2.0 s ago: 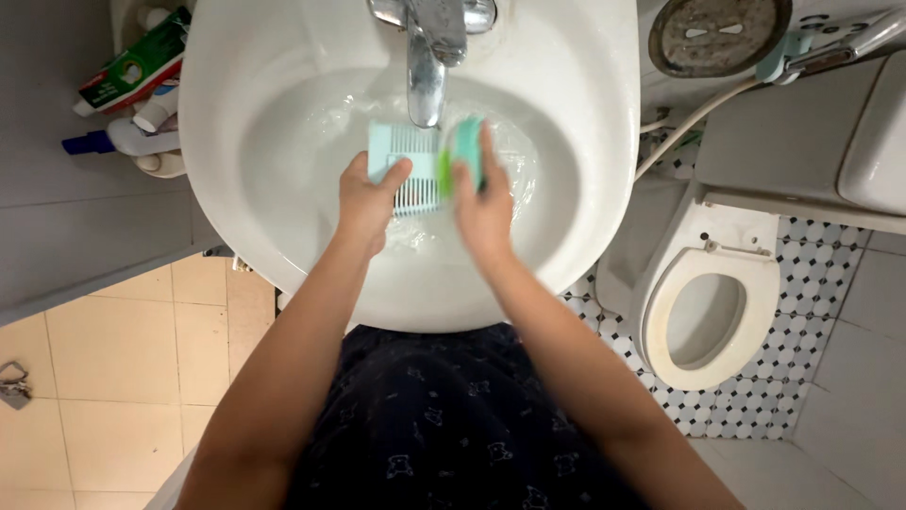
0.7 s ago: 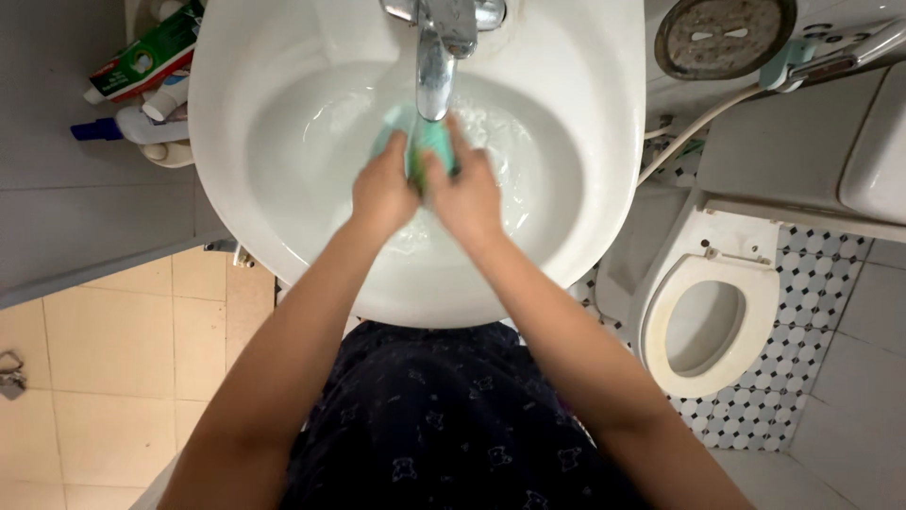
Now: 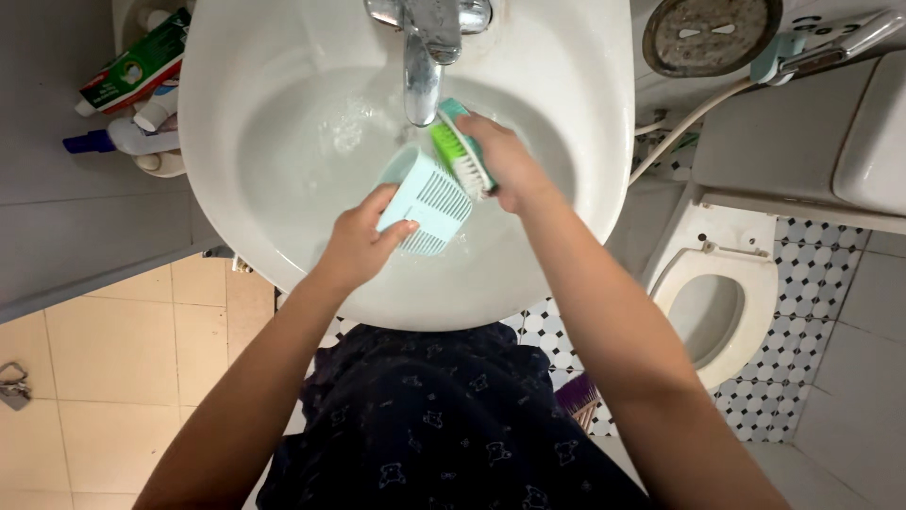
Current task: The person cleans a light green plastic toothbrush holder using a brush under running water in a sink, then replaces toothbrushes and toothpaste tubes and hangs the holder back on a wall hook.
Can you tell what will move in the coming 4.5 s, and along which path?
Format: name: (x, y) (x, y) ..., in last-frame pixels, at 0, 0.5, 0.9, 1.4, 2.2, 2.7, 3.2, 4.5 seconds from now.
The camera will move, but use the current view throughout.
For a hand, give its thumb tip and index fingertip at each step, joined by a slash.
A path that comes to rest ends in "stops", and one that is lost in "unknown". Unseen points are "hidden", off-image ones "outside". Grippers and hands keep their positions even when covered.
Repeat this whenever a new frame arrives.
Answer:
light green slotted toothbrush holder: (426, 203) (395, 197) (386, 193) (363, 189) (460, 146) (365, 116) (373, 150) (417, 119)
teal scrub brush with green and white bristles: (463, 149) (435, 174) (419, 182) (439, 157) (469, 63) (451, 125) (529, 223) (475, 143)
left hand: (415, 227)/(407, 192) (382, 166)/(376, 131) (375, 127)/(371, 159) (290, 113)/(302, 149) (420, 102)/(440, 104) (310, 94)/(329, 83) (303, 84)/(344, 88) (434, 182)/(424, 139)
right hand: (464, 122)/(456, 118) (433, 155)/(443, 123) (420, 168)/(441, 136) (444, 123)/(410, 134) (473, 114)/(475, 3) (469, 157)/(441, 45) (554, 188)/(520, 172) (455, 145)/(504, 108)

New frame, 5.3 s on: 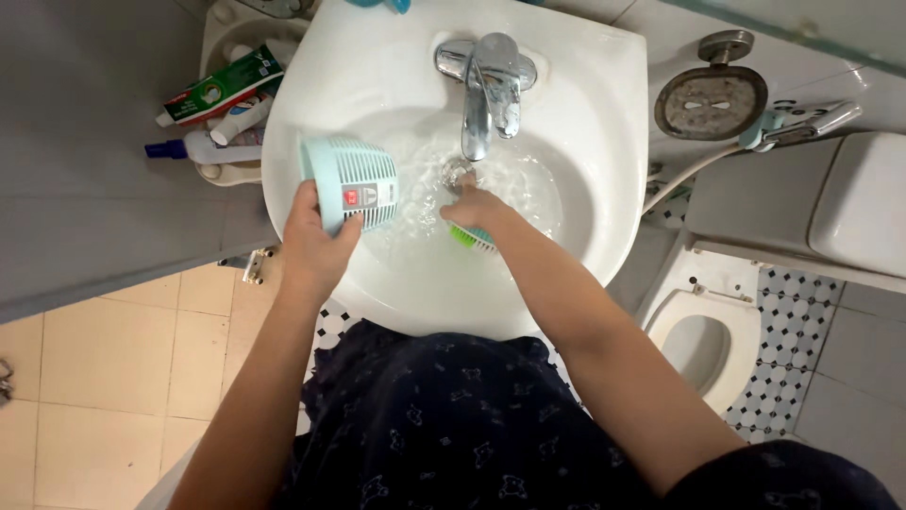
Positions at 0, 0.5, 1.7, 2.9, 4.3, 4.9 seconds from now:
light green slotted toothbrush holder: (351, 184) (359, 178) (397, 169) (447, 192) (477, 235) (463, 236)
teal scrub brush with green and white bristles: (473, 235) (462, 232) (509, 225) (491, 228) (528, 234) (502, 273)
left hand: (357, 216)/(341, 188) (346, 196)/(341, 174) (396, 217)/(394, 219) (419, 131)/(416, 140) (461, 184)/(462, 183) (470, 170)/(480, 186)
right hand: (445, 212)/(469, 175) (440, 212)/(461, 159) (501, 199)/(495, 185) (494, 226)/(502, 200) (487, 262)/(524, 205) (485, 288)/(477, 246)

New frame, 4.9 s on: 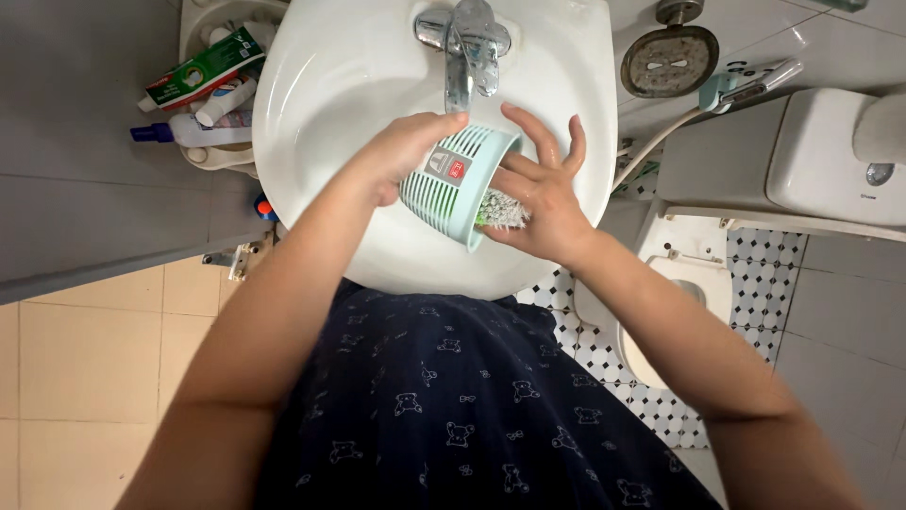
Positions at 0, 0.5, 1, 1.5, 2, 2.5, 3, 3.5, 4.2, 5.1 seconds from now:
light green slotted toothbrush holder: (456, 183) (442, 169) (459, 181) (471, 161) (475, 182) (472, 180) (484, 186) (475, 184) (466, 168) (435, 158)
teal scrub brush with green and white bristles: (495, 207) (492, 191) (522, 166) (522, 162) (527, 184) (516, 199) (518, 203) (520, 192) (511, 137) (474, 174)
left hand: (459, 115)/(467, 138) (422, 113)/(448, 132) (448, 124)/(458, 138) (461, 112)/(467, 132) (478, 131)/(481, 157) (478, 120)/(481, 131) (478, 130)/(475, 147) (468, 131)/(466, 135) (480, 190)/(464, 140) (423, 130)/(433, 109)
right hand: (481, 226)/(471, 182) (496, 233)/(486, 184) (513, 160)/(531, 121) (508, 187)/(514, 126) (511, 206)/(505, 166) (499, 212)/(498, 175) (511, 220)/(497, 184) (504, 206)/(503, 174) (502, 162)/(529, 107) (454, 192)/(511, 137)

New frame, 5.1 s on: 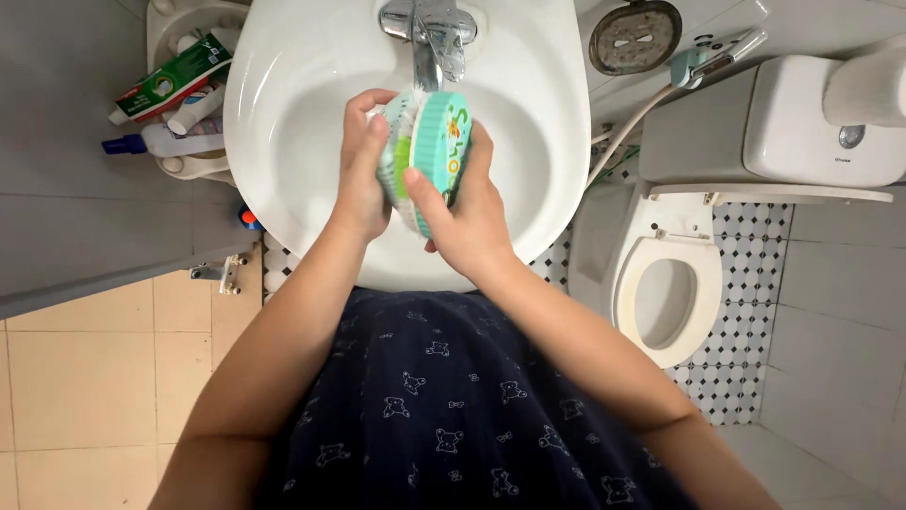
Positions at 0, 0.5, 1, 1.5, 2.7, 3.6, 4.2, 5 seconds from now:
light green slotted toothbrush holder: (396, 146) (374, 106) (385, 135) (380, 150) (358, 103) (385, 145) (354, 124) (375, 139)
teal scrub brush with green and white bristles: (435, 159) (419, 149) (432, 111) (431, 120) (412, 110) (449, 113) (432, 151) (440, 134)
left hand: (378, 117)/(389, 95) (373, 97)/(350, 58) (379, 110)/(373, 69) (349, 83)/(360, 88) (380, 114)/(339, 46) (365, 128)/(360, 63) (347, 90)/(317, 48) (361, 133)/(375, 103)
right hand: (414, 179)/(470, 118) (426, 133)/(460, 75) (435, 112)/(463, 64) (429, 107)/(463, 64) (418, 92)/(451, 40) (451, 80)/(430, 93) (441, 121)/(437, 95) (449, 117)/(478, 66)

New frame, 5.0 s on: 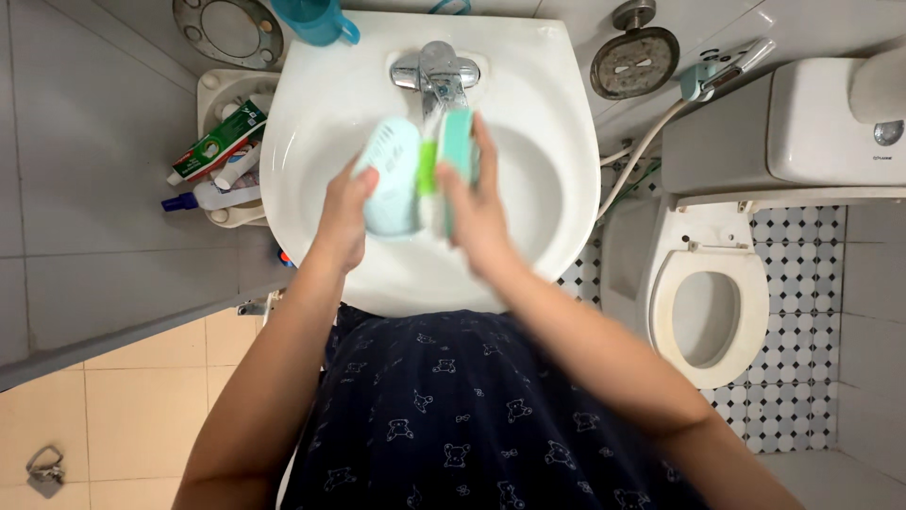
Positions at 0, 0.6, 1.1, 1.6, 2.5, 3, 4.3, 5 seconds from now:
light green slotted toothbrush holder: (392, 177) (398, 209) (368, 201) (380, 201) (415, 215) (397, 196) (412, 190) (385, 164)
teal scrub brush with green and white bristles: (447, 167) (452, 166) (423, 208) (417, 199) (425, 152) (422, 172) (442, 121) (399, 156)
left hand: (380, 172)/(391, 147) (367, 183)/(388, 179) (312, 169)/(350, 162) (374, 145)/(389, 150) (383, 163)/(386, 186) (349, 161)/(366, 179) (345, 158)/(370, 167) (342, 148)/(362, 151)
right hand: (453, 151)/(478, 106) (453, 139)/(440, 133) (418, 219)/(433, 158) (416, 218)/(418, 147) (420, 173)/(441, 107) (419, 201)/(439, 136) (430, 142)/(462, 82) (388, 194)/(399, 122)

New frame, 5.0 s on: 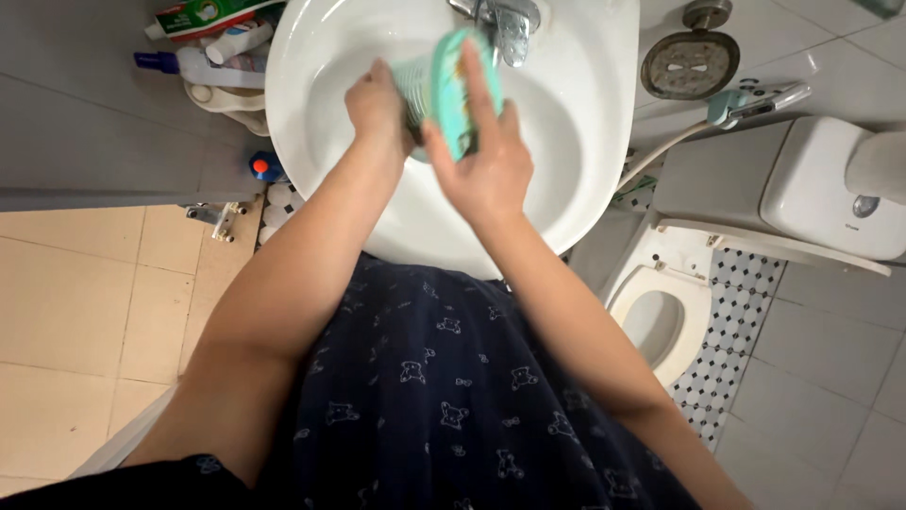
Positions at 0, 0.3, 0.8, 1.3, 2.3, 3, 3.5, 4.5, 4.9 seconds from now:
light green slotted toothbrush holder: (415, 96) (422, 93) (432, 89) (417, 114) (442, 98) (504, 118) (475, 123) (481, 200) (419, 133)
teal scrub brush with green and white bristles: (460, 96) (533, 117) (468, 119) (486, 106) (512, 123) (547, 135) (534, 145) (534, 130) (573, 70)
left hand: (374, 61)/(394, 72) (360, 47)/(381, 55) (415, 68)/(422, 106) (446, 101)/(433, 117) (478, 147)/(480, 136) (491, 188)/(496, 196) (462, 100)/(455, 68) (497, 191)/(496, 141) (426, 123)/(393, 117)
right hand: (429, 134)/(478, 57) (519, 125)/(573, 76) (444, 152)/(488, 81) (487, 85)/(488, 58) (518, 109)/(537, 67) (513, 158)/(557, 107) (540, 140)/(531, 127) (522, 148)/(564, 90) (613, 62)/(559, 46)

